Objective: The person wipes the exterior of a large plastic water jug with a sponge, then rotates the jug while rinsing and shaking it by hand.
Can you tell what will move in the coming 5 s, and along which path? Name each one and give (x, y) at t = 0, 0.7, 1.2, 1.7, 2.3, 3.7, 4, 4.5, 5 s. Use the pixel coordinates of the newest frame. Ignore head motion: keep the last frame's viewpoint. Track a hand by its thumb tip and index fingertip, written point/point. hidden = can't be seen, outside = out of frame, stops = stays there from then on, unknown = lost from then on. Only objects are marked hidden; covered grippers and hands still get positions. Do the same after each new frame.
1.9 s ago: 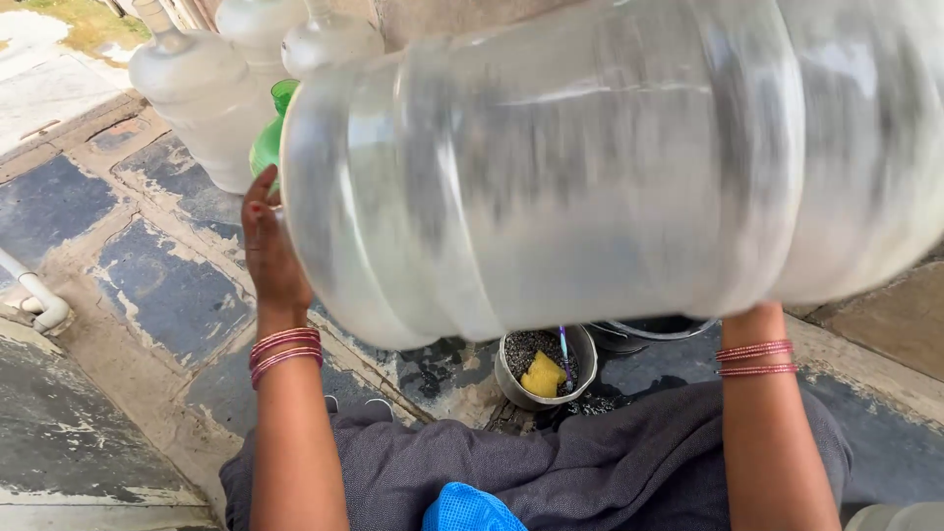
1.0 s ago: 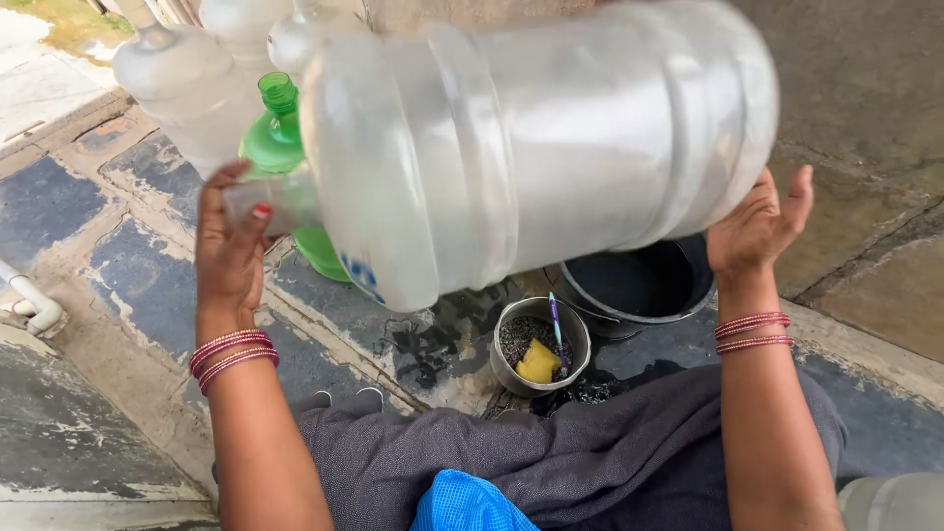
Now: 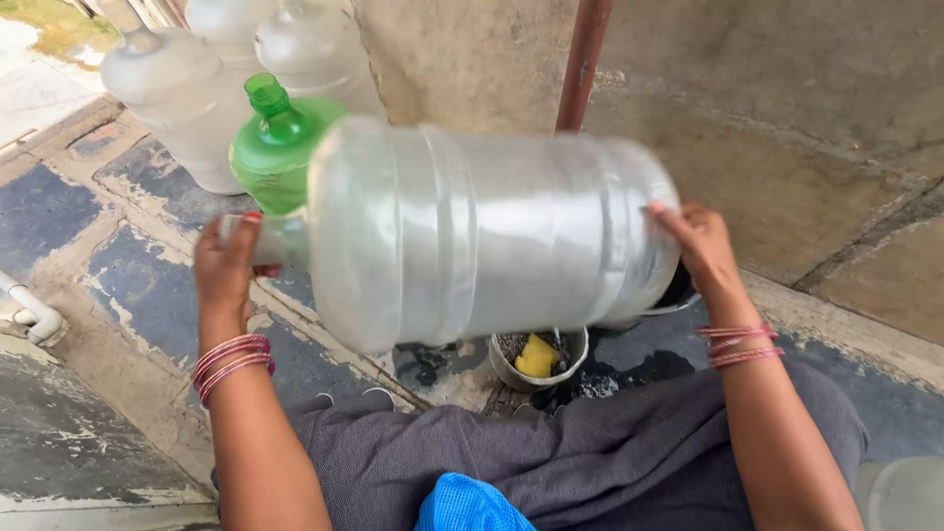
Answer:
large clear plastic water jug with blue US lettering: (487, 233) (501, 198) (514, 193) (554, 158) (513, 199) (553, 170) (490, 185) (502, 207) (571, 164)
left hand: (252, 213)/(254, 217) (217, 223)/(258, 234) (260, 240)/(260, 221) (178, 226)/(219, 203) (241, 228)/(257, 210) (162, 234)/(182, 200) (172, 223)/(214, 220) (240, 217)/(260, 218) (265, 217)/(284, 201)
right hand: (660, 196)/(657, 224) (719, 178)/(696, 161) (727, 179)/(691, 179) (757, 186)/(710, 146) (738, 188)/(700, 184) (783, 182)/(707, 142) (729, 191)/(693, 162) (727, 168)/(681, 164) (830, 172)/(769, 132)

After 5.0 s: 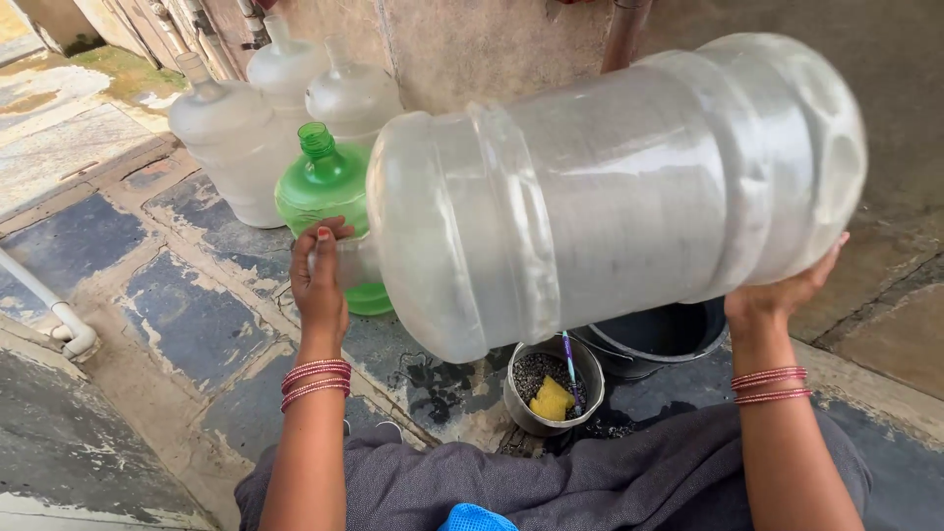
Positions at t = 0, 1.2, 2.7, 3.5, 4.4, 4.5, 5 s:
large clear plastic water jug with blue US lettering: (597, 207) (553, 220) (523, 352) (543, 220) (594, 201) (574, 205) (495, 323)
left hand: (321, 235)/(337, 223) (295, 240)/(326, 234) (338, 276)/(346, 310) (292, 230)/(311, 218) (262, 223)/(256, 182) (270, 221)/(284, 191) (313, 227)/(306, 247)
right hand: (837, 228)/(782, 189) (781, 236)/(724, 213) (643, 292)/(658, 328) (746, 232)/(718, 212) (838, 249)/(773, 196) (817, 244)/(771, 198) (633, 277)/(624, 298)

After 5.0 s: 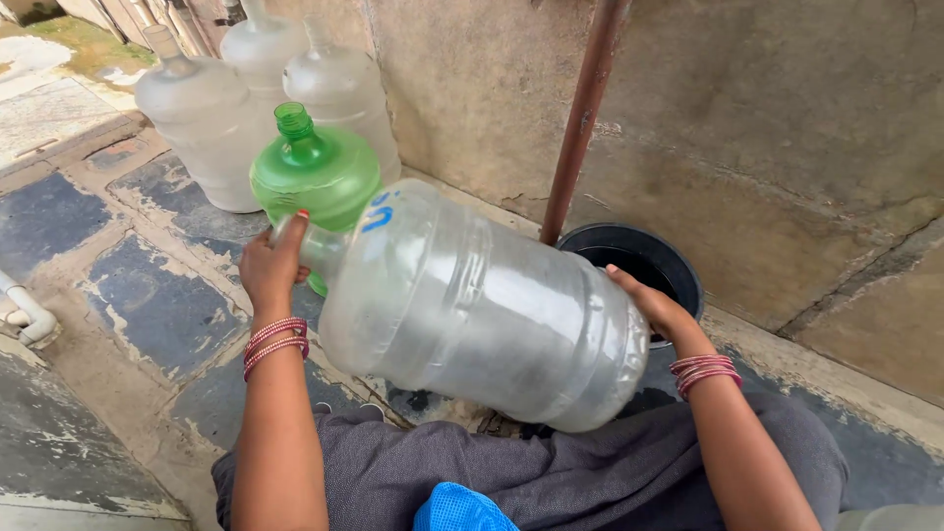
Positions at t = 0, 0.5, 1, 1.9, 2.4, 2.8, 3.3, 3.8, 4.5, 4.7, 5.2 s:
large clear plastic water jug with blue US lettering: (479, 310) (541, 188) (476, 296) (474, 304) (511, 149) (531, 288) (559, 137) (527, 210) (546, 162) (532, 186) (513, 328)
left hand: (297, 211)/(288, 232) (244, 221)/(262, 184) (283, 206)/(291, 244) (286, 219)/(286, 241) (276, 232)/(292, 221) (346, 264)/(349, 304) (271, 230)/(255, 191) (285, 214)/(295, 229) (266, 207)/(290, 184) (270, 224)/(280, 210) (338, 280)/(322, 304)
right hand: (613, 266)/(603, 287) (750, 222)/(688, 195) (616, 264)/(623, 289) (612, 260)/(614, 286) (779, 227)/(734, 167) (663, 219)/(700, 226) (823, 224)/(751, 156) (748, 224)/(703, 196) (817, 237)/(741, 184) (772, 231)/(755, 188) (630, 265)/(654, 300)

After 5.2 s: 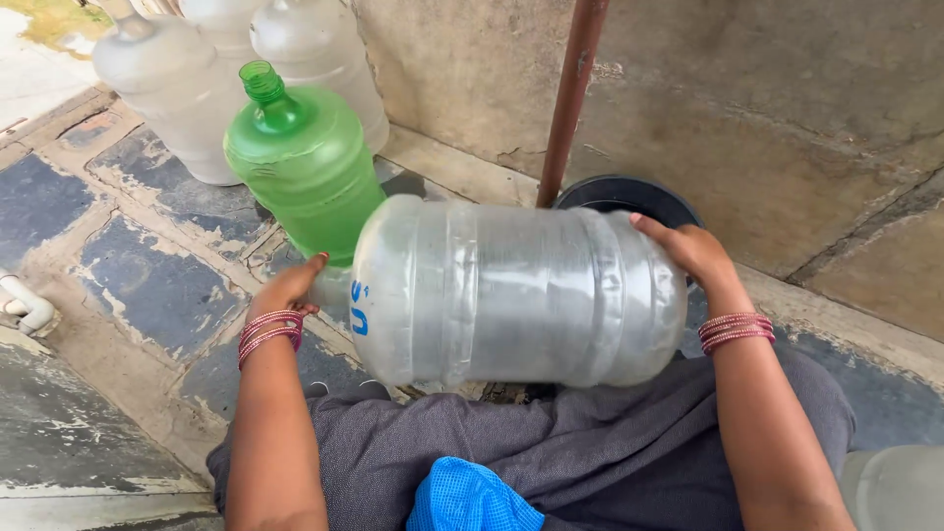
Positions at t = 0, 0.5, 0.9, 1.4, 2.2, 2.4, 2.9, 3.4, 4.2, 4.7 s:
large clear plastic water jug with blue US lettering: (513, 295) (535, 129) (503, 219) (510, 124) (487, 291) (475, 222) (550, 116) (493, 254) (513, 174) (468, 202)
left hand: (324, 255)/(311, 281) (197, 182)/(225, 155) (225, 201)/(275, 228) (224, 197)/(218, 161) (284, 215)/(275, 256) (225, 184)/(233, 183) (197, 174)/(222, 173) (276, 199)/(296, 229) (206, 196)/(265, 190) (157, 197)/(169, 163)
right hand: (636, 220)/(663, 256) (844, 171)/(798, 99) (688, 168)/(690, 179) (782, 154)/(716, 124) (618, 225)/(642, 245) (641, 200)/(665, 186) (827, 145)/(788, 104) (629, 197)/(636, 223) (753, 158)/(732, 146) (669, 191)/(651, 179)

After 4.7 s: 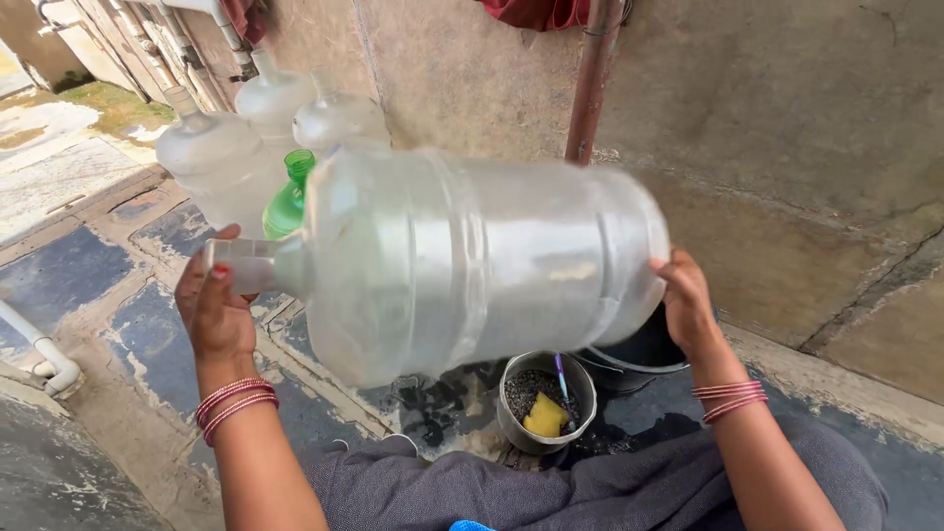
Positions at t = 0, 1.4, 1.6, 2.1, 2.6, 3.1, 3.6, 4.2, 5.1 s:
large clear plastic water jug with blue US lettering: (479, 265) (545, 205) (547, 226) (544, 325) (544, 172) (543, 313) (528, 202) (515, 230) (571, 206)
left hand: (222, 257)/(230, 230) (269, 223)/(248, 174) (297, 229)/(287, 185) (326, 270)/(338, 285) (279, 259)/(321, 239) (336, 267)/(362, 313) (279, 267)/(270, 217) (235, 240)/(284, 235) (270, 236)/(289, 207)
right hand: (657, 259)/(642, 248) (791, 256)/(696, 220) (768, 249)/(697, 232) (681, 261)/(693, 291) (831, 167)/(775, 127) (688, 261)/(703, 291) (773, 233)/(696, 216) (739, 240)/(712, 217) (802, 250)/(762, 204)

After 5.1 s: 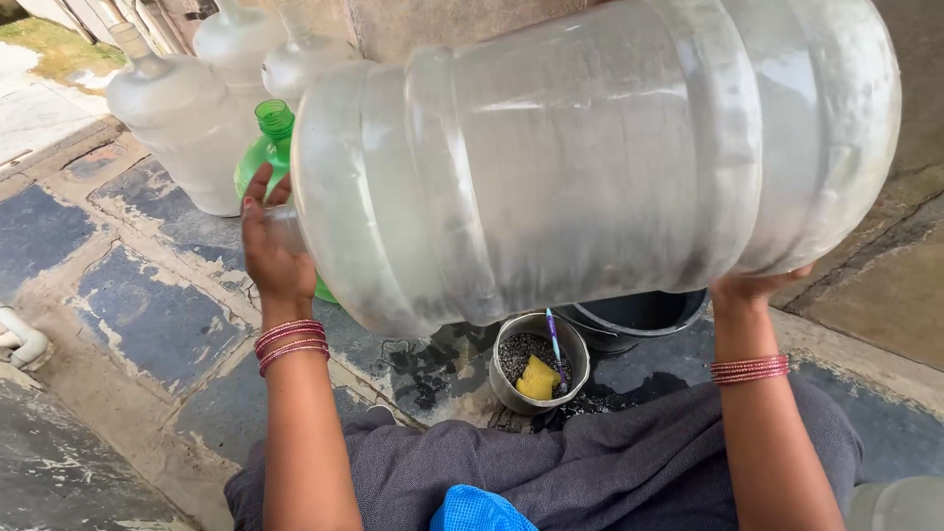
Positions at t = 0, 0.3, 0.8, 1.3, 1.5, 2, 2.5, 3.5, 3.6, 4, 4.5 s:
large clear plastic water jug with blue US lettering: (583, 162) (525, 209) (513, 204) (565, 184) (512, 236) (499, 172) (520, 177) (507, 224) (483, 262) (453, 308) (491, 267)
left hand: (247, 202)/(266, 168) (239, 200)/(293, 199) (239, 206)/(249, 197) (242, 221)/(254, 199) (248, 221)/(274, 216) (214, 232)/(184, 198) (231, 218)/(243, 205) (234, 246)/(216, 217) (202, 255)/(189, 228) (201, 257)/(187, 246) (380, 194)/(330, 171)
right hand: (832, 207)/(784, 156) (736, 197)/(726, 192) (742, 199)/(704, 219) (786, 205)/(743, 178) (710, 210)/(713, 206) (788, 192)/(697, 182) (754, 195)/(715, 173) (771, 246)/(695, 216) (757, 250)/(681, 219) (632, 236)/(598, 257) (624, 249)/(637, 234)

